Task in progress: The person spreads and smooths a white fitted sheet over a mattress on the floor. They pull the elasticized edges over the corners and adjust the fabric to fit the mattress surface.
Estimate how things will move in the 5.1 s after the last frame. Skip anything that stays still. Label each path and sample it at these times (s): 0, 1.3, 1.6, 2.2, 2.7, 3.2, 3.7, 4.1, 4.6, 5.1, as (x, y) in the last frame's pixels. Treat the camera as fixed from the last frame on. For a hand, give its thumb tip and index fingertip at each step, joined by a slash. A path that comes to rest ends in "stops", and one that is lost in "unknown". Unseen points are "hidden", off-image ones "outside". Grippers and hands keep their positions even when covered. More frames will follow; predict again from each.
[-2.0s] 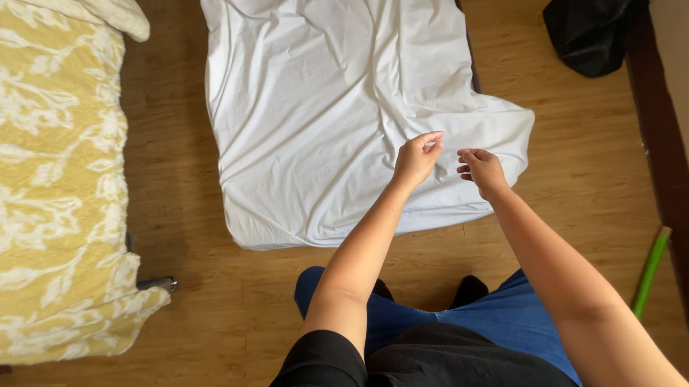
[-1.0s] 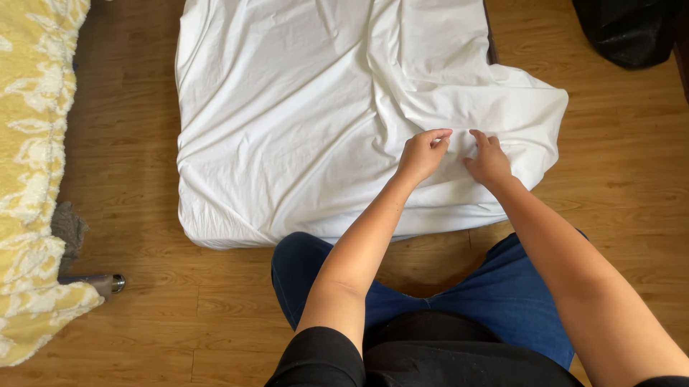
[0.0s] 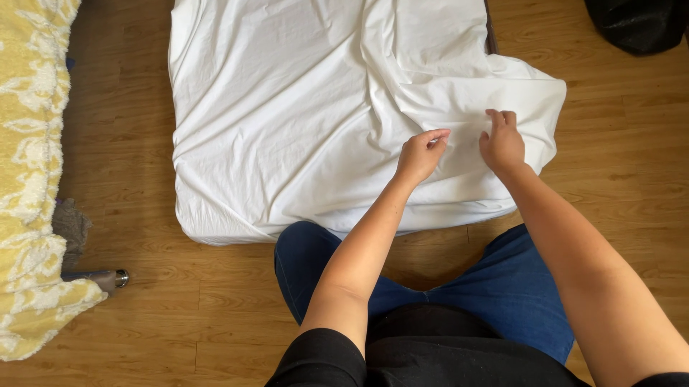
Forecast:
white fitted sheet: (339, 116) (332, 133) (329, 134) (318, 131) (320, 138) (350, 133) (333, 126) (332, 126) (350, 123) (336, 124)
left hand: (445, 145)/(450, 137) (408, 139)/(407, 135) (367, 146)/(363, 132) (418, 134)/(417, 131) (435, 103)/(435, 94) (463, 141)/(465, 137) (412, 155)/(404, 154) (404, 161)/(402, 162) (417, 156)/(409, 151) (416, 162)/(415, 158)
right hand: (486, 136)/(491, 117) (477, 125)/(481, 115) (471, 150)/(478, 139) (429, 130)/(432, 123) (477, 125)/(479, 118) (601, 144)/(620, 119) (443, 161)/(453, 132) (413, 146)/(429, 147) (527, 115)/(530, 114) (460, 159)/(460, 144)

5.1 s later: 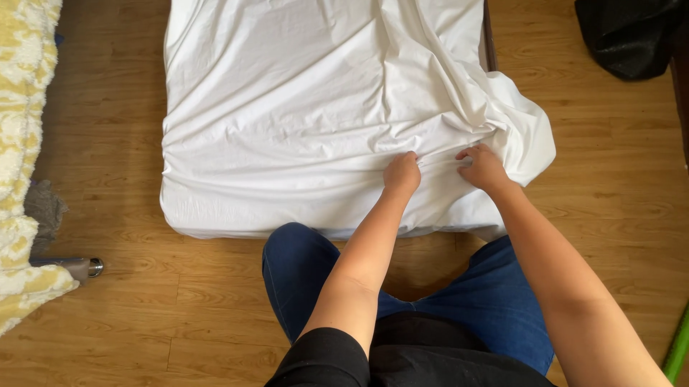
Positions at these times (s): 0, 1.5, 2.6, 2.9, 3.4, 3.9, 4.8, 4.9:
white fitted sheet: (336, 116) outside stops
left hand: (415, 166)/(414, 161) (430, 251)/(417, 192) unknown
right hand: (458, 168)/(460, 153) (500, 219)/(506, 169) unknown

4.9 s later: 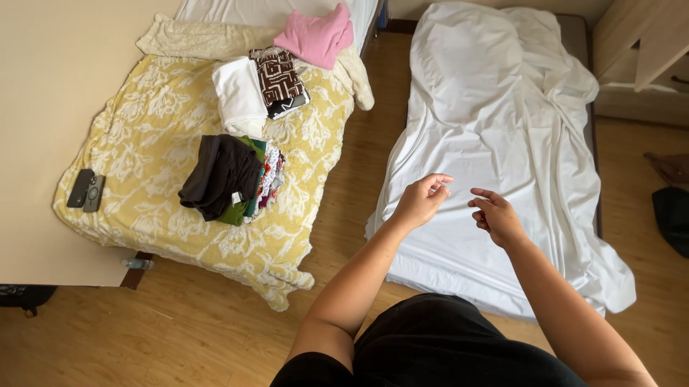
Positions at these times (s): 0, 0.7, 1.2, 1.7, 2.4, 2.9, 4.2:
left hand: (445, 189)/(451, 181) (496, 179)/(499, 168) (471, 136)/(481, 126) (444, 82)/(455, 77) (456, 93)/(471, 89) (460, 97)/(474, 91) (464, 60)/(466, 59)
right hand: (478, 199)/(475, 192) (513, 189)/(511, 180) (492, 166)/(498, 148) (456, 134)/(470, 125) (456, 152)/(475, 145) (467, 144)/(485, 136) (452, 105)/(474, 98)

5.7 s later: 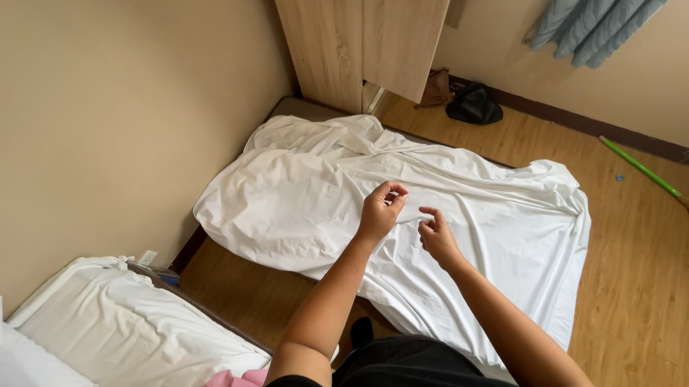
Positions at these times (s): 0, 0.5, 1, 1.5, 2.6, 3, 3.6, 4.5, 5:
left hand: (403, 197)/(407, 194) (407, 191)/(404, 189) (417, 191)/(414, 190) (388, 184)/(389, 183) (446, 193)/(454, 197) (471, 196)/(483, 203) (466, 188)/(474, 192) (609, 279)/(624, 279) outside
right hand: (422, 227)/(422, 210) (423, 219)/(423, 202) (424, 218)/(423, 202) (403, 213)/(406, 199) (465, 218)/(463, 213) (485, 226)/(485, 218) (488, 234)/(484, 230) (609, 291)/(603, 287) (674, 310)/(672, 306)

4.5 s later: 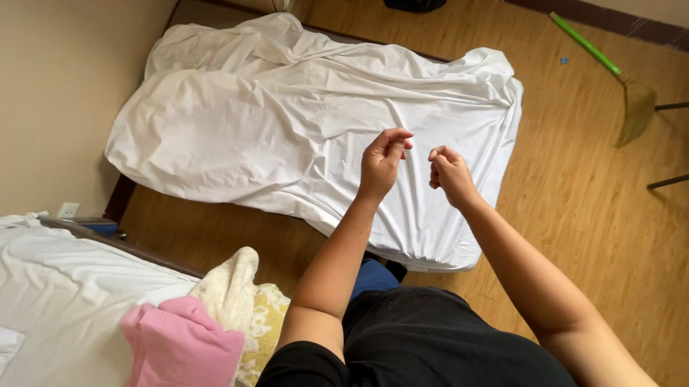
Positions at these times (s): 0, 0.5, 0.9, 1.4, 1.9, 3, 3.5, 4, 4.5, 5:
white fitted sheet: (323, 134) (323, 134) (323, 134) (323, 134) (323, 134) (323, 134) (323, 134) (323, 134) (323, 134) (424, 176)
left hand: (401, 136)/(410, 134) (461, 146)/(466, 143) (539, 130)/(538, 126) (630, 145)/(623, 143) (594, 140)/(593, 141) (612, 109)/(611, 107) (602, 83)/(601, 81) (585, 72)/(582, 71) (521, 115)/(517, 115) (497, 147)/(487, 149)
right hand: (435, 159)/(431, 156) (479, 173)/(477, 169) (544, 164)/(542, 160) (585, 168)/(582, 168) (586, 168)/(581, 161) (585, 120)/(589, 126) (578, 105)/(575, 110) (567, 87)/(565, 91) (512, 114)/(510, 116) (486, 135)/(484, 132)

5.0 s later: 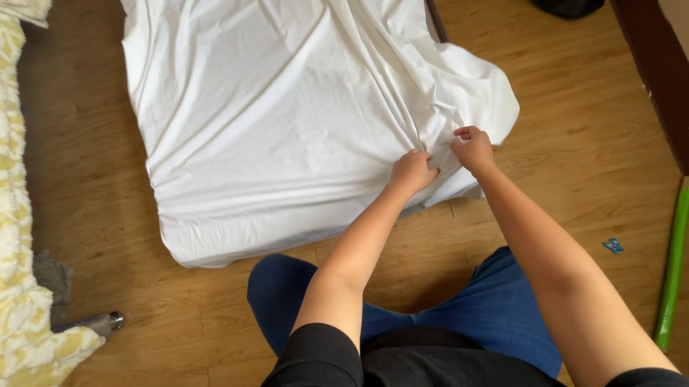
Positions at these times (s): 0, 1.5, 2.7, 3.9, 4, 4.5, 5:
white fitted sheet: (301, 116) (290, 116) (302, 117) (326, 138) (330, 144) (311, 129) (294, 129)
left hand: (437, 168)/(430, 159) (431, 151)/(430, 153) (419, 116)/(420, 113) (390, 157)/(390, 160) (379, 162)/(379, 165) (327, 190)/(330, 190) (247, 218)/(249, 216)
right hand: (452, 142)/(458, 135) (475, 116)/(495, 101) (555, 44)/(550, 46) (530, 132)/(535, 134) (502, 144)/(513, 143) (372, 204)/(375, 196) (293, 229)/(298, 223)

